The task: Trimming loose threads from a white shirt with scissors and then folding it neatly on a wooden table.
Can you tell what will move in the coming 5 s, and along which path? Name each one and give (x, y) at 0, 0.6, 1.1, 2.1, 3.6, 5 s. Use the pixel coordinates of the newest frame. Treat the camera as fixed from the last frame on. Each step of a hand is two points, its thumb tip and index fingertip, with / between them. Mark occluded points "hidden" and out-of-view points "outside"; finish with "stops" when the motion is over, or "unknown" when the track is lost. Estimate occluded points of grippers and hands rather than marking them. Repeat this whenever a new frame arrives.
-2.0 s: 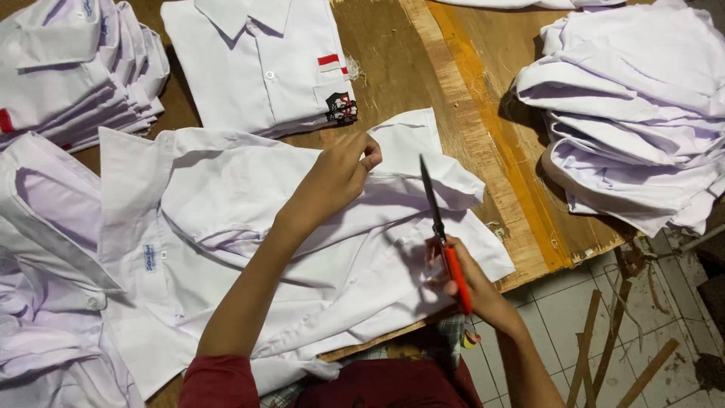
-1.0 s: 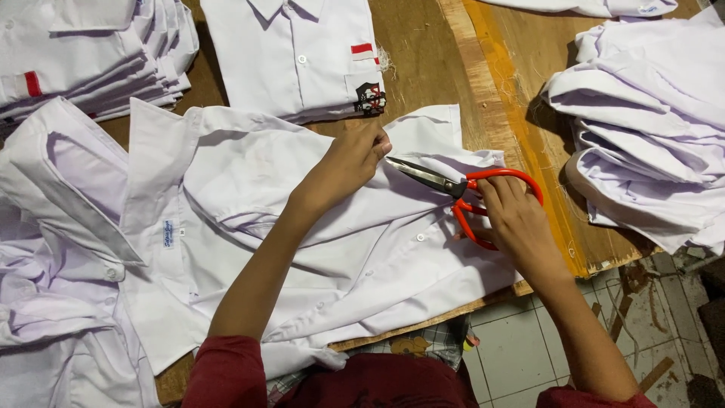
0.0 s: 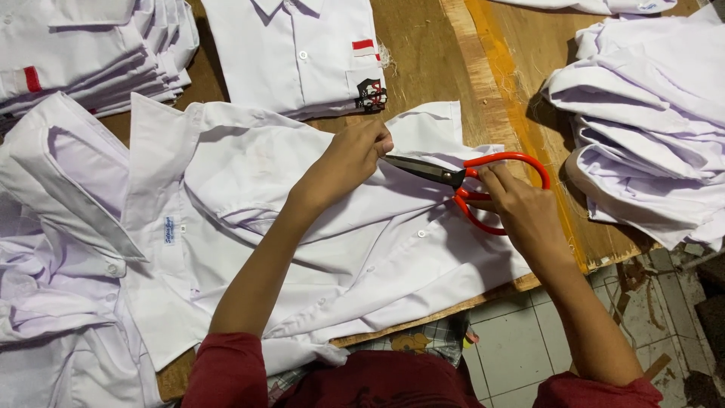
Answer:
red-handled scissors: (462, 179) (531, 161) (513, 152) (511, 187) stops
white short-sleeved shirt with badge: (323, 229) (331, 230) (336, 229) (322, 226) (326, 238) (363, 235)
left hand: (390, 142)/(383, 148) (402, 142)/(399, 158) (423, 188)/(407, 197) (311, 210)/(310, 182) (263, 311)/(259, 286) (246, 268)/(236, 265)
right hand: (483, 200)/(486, 177) (524, 185)/(544, 168) (507, 172)/(527, 156) (550, 191)/(537, 163) (402, 269)/(390, 250) (314, 286)/(290, 251)

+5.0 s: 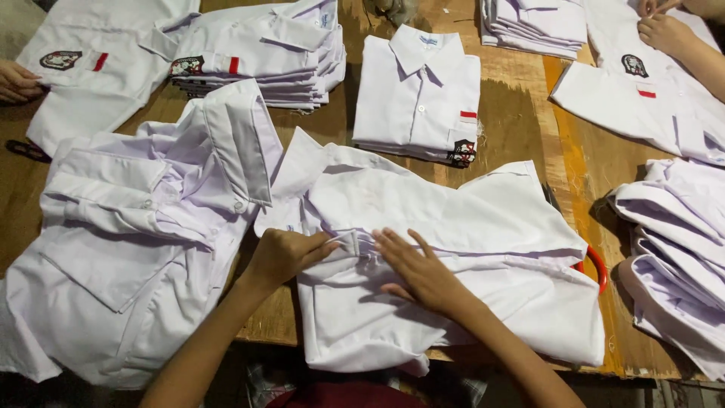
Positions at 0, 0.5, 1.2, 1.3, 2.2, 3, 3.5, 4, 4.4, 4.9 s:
white short-sleeved shirt with badge: (436, 255) (425, 265) (424, 260) (425, 258) (437, 250) (424, 272) (423, 276) (427, 280) (422, 275) (421, 262)
left hand: (335, 246)/(325, 243) (293, 262)/(291, 246) (308, 169)/(300, 161) (302, 164)/(302, 166) (294, 216)/(279, 200) (291, 290)/(300, 251) (298, 286)/(279, 294) (313, 247)/(303, 271) (370, 152)/(364, 153) (376, 101)/(342, 89)
right hand: (379, 285)/(373, 246) (434, 271)/(429, 263) (427, 199)/(423, 185) (429, 195)/(434, 184) (556, 165)/(552, 170) (582, 258)/(580, 253) (442, 247)/(437, 223) (479, 219)/(478, 206) (460, 212)/(465, 208) (451, 213)/(448, 179)

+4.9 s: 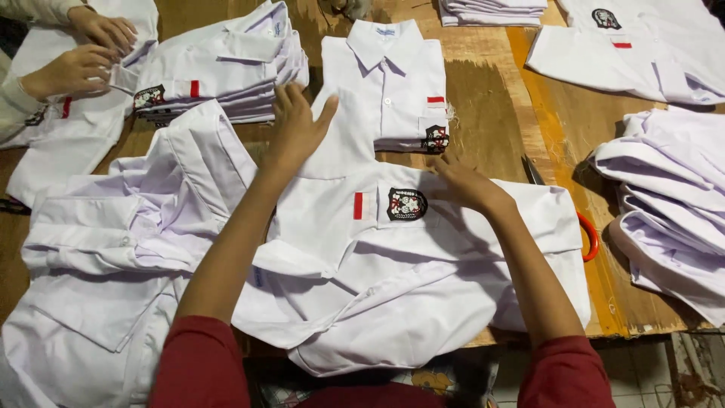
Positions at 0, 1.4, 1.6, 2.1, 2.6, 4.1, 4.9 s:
white short-sleeved shirt with badge: (408, 252) (408, 249) (412, 253) (422, 260) (426, 251) (434, 248) (408, 233)
left hand: (337, 99)/(303, 91) (322, 224)/(316, 199) (297, 289)/(304, 240) (279, 310)/(290, 290) (287, 275)/(285, 256) (286, 250)/(276, 235) (378, 322)/(392, 277)
right hand: (432, 198)/(424, 165) (389, 185)/(387, 169) (439, 237)/(439, 192) (484, 200)/(504, 205) (509, 183)/(524, 152) (637, 257)/(663, 255) (581, 280)/(586, 255)

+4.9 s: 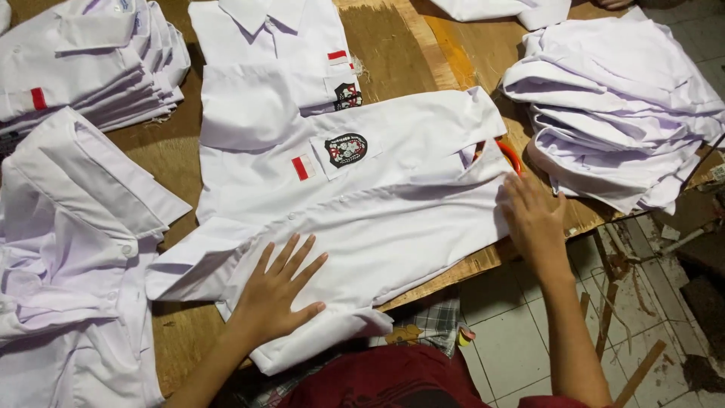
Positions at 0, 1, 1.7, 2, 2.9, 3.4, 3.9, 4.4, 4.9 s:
white short-sleeved shirt with badge: (334, 206) (348, 199) (349, 198) (346, 198) (347, 200) (342, 204) (351, 203) stops
left hand: (325, 305)/(327, 256) (408, 267)/(421, 218) (398, 260)/(407, 211) (400, 256)/(408, 213) (399, 258)/(409, 219) (255, 238)/(253, 213) (205, 282)/(218, 267) (231, 292)/(221, 296) (204, 255)/(204, 247)
right hand: (504, 206)/(504, 181) (495, 201)/(511, 176) (495, 230)/(497, 208) (456, 244)/(453, 216) (460, 174)/(470, 144) (380, 194)/(365, 184) (274, 244)/(248, 227) (266, 273)/(238, 239) (264, 206)/(259, 207)

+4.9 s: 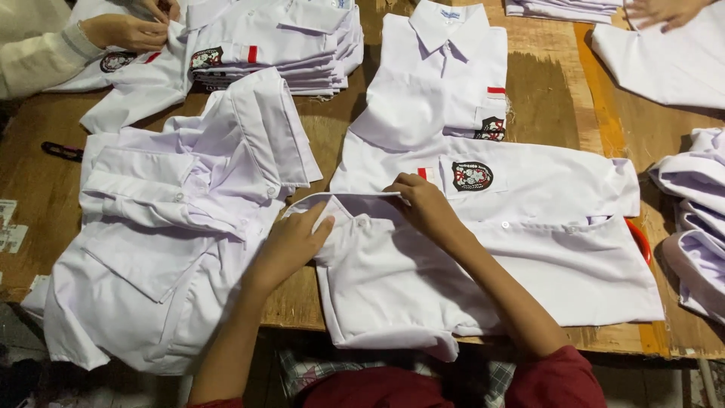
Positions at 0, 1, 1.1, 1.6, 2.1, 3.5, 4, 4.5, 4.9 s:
white short-sleeved shirt with badge: (470, 227) (469, 221) (470, 222) (474, 218) (475, 217) stops
left hand: (334, 221)/(329, 214) (388, 207)/(369, 211) (381, 206)/(371, 198) (374, 201)/(364, 198) (376, 197)/(361, 196) (358, 194)/(376, 181) (360, 187)/(377, 196) (357, 182)/(373, 191) (356, 183)/(374, 190)
right hand: (388, 199)/(384, 198) (395, 207)/(397, 194) (397, 208)/(394, 194) (398, 204)/(392, 207) (392, 197)/(385, 192) (395, 216)/(396, 198) (391, 209)/(387, 188) (387, 193)/(382, 190) (382, 197)/(380, 188)

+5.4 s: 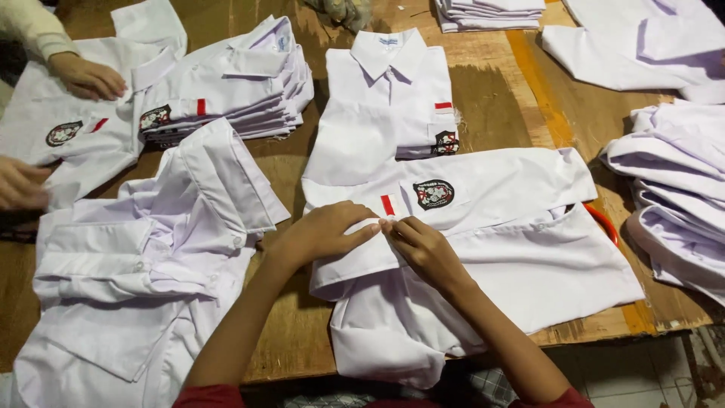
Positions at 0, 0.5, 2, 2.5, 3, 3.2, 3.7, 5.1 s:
white short-sleeved shirt with badge: (451, 236) (444, 235) (439, 236) (446, 238) (443, 242) (443, 240) (438, 239) (430, 253)
left hand: (378, 228)/(376, 225) (363, 229)/(363, 219) (341, 234)/(350, 227) (344, 294)/(333, 262) (348, 225)/(334, 231) (346, 234)/(341, 233) (347, 243)/(335, 244) (315, 245)/(303, 251)
right hand: (389, 232)/(389, 237) (378, 227)/(372, 217) (372, 231)/(365, 221) (363, 244)/(365, 228) (348, 236)/(357, 219) (352, 235)/(354, 225) (352, 241)/(354, 231) (546, 226)/(585, 204)

